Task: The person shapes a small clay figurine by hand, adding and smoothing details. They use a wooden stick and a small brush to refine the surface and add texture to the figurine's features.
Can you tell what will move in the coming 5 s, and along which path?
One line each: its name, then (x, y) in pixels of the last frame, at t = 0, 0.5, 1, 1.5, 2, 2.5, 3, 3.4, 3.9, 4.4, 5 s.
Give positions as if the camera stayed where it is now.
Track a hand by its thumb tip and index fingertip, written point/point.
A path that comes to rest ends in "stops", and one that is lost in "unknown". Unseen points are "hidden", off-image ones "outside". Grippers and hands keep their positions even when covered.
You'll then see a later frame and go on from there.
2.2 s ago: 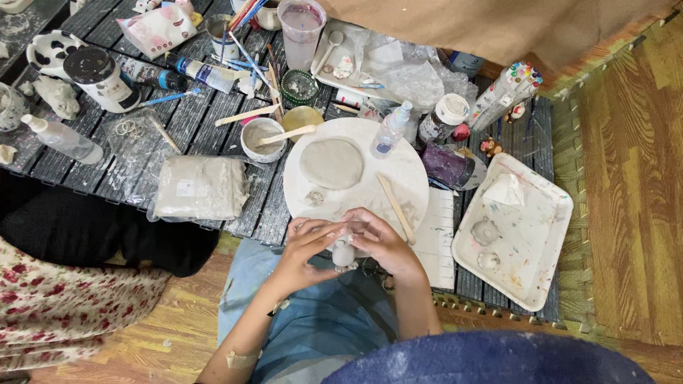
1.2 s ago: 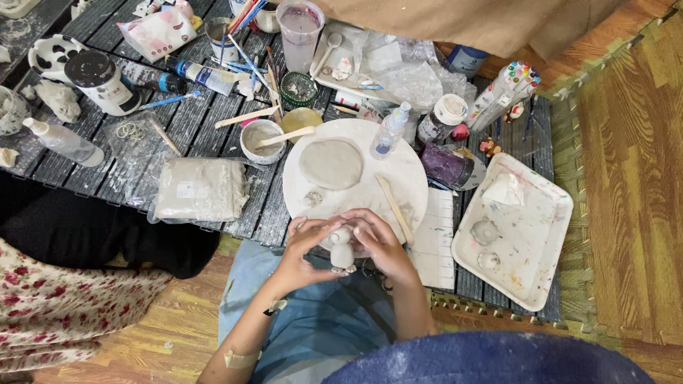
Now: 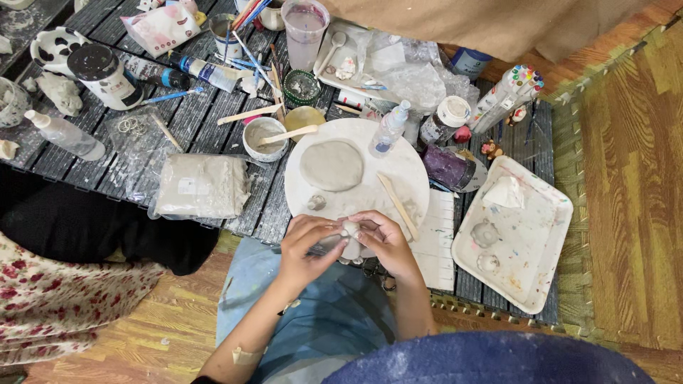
left hand: (343, 242)/(339, 230) (343, 246)/(340, 230) (342, 252)/(338, 230) (345, 239)/(334, 236) (340, 245)/(342, 236) (345, 245)/(344, 217) (343, 235)/(344, 216) (347, 237)/(339, 211) (348, 233)/(344, 225) stops
right hand: (356, 234)/(352, 221) (359, 233)/(354, 222) (358, 235)/(352, 225) (354, 234)/(350, 222) (355, 235)/(347, 223) (363, 225)/(353, 217) (355, 227)/(352, 216) (367, 218)/(354, 213) (358, 223)/(355, 211) stops

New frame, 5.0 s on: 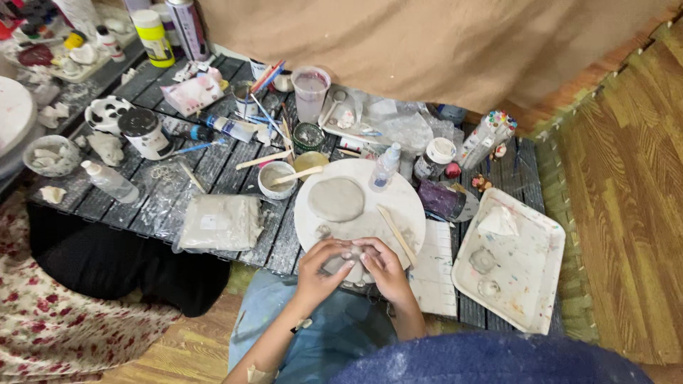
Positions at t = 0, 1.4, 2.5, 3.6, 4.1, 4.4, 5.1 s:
left hand: (351, 262)/(346, 252) (347, 262)/(344, 252) (338, 260)/(345, 247) (349, 264)/(344, 249) (344, 261)/(345, 249) (338, 251)/(350, 247) (343, 266)/(338, 250)

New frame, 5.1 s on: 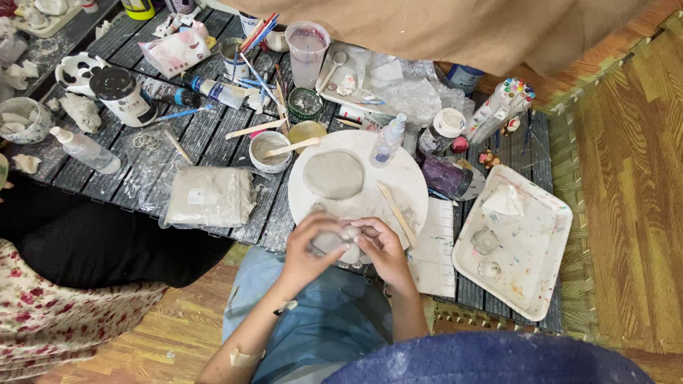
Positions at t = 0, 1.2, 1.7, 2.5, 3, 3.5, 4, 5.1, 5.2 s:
left hand: (343, 247)/(338, 231) (345, 246)/(345, 232) (347, 244)/(345, 234) (345, 243)/(342, 235) (344, 246)/(345, 234) (344, 244)/(347, 234) (344, 250)/(343, 233) (350, 263)/(346, 232) (349, 268)/(345, 234)

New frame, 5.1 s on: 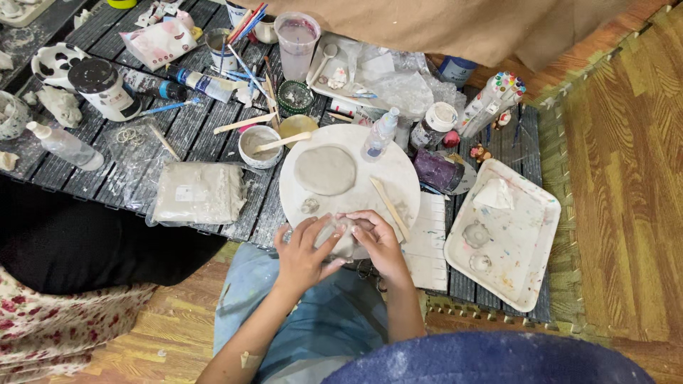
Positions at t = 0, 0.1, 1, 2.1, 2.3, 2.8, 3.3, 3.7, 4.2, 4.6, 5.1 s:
left hand: (345, 259)/(341, 228) (344, 264)/(340, 230) (358, 263)/(339, 215) (364, 266)/(349, 221) (357, 260)/(351, 223) (351, 241)/(351, 227) (347, 250)/(342, 240) (343, 247)/(343, 232) (345, 242)/(343, 233) (348, 243)/(349, 233) (347, 243)/(349, 226)

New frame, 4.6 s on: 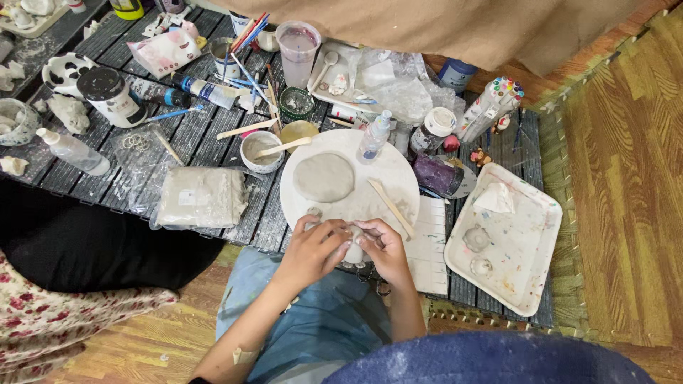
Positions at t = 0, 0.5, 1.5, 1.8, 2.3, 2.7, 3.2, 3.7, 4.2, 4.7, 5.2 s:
left hand: (348, 246)/(349, 236) (347, 245)/(348, 229) (348, 235)/(341, 233) (344, 248)/(339, 235) (344, 248)/(331, 218) (349, 248)/(345, 234) (347, 246)/(343, 233) (355, 284)/(347, 223) (353, 268)/(348, 223) (360, 266)/(352, 226) (361, 265)/(351, 230)

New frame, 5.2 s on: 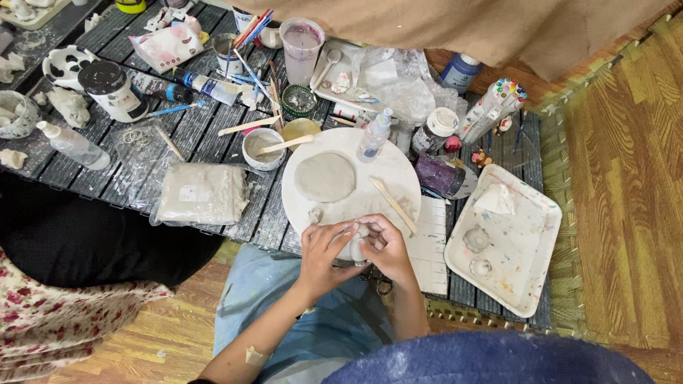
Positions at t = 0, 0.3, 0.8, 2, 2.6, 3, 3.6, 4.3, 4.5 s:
small grey clay figurine: (359, 245) (360, 245) (358, 246) (283, 214) (297, 222) (313, 239) (325, 245) stops
small blue paintbrush: hidden hidden hidden (326, 53) (337, 164) (369, 220) (377, 230) (378, 250) (373, 253)
left hand: (363, 265)/(354, 229) (363, 266)/(348, 228) (362, 266)/(348, 233) (299, 228)/(268, 190) (316, 238)/(282, 199) (325, 260)/(306, 213) (335, 264)/(320, 219) (333, 269)/(320, 223) (333, 270)/(316, 222)
right hand: (359, 242)/(360, 222) (363, 240)/(361, 222) (362, 236)/(360, 223) (341, 42)/(343, 42) (375, 131)/(368, 127) (417, 207)/(413, 202) (426, 219)/(424, 212) (422, 257)/(425, 251) (416, 259)/(417, 253)

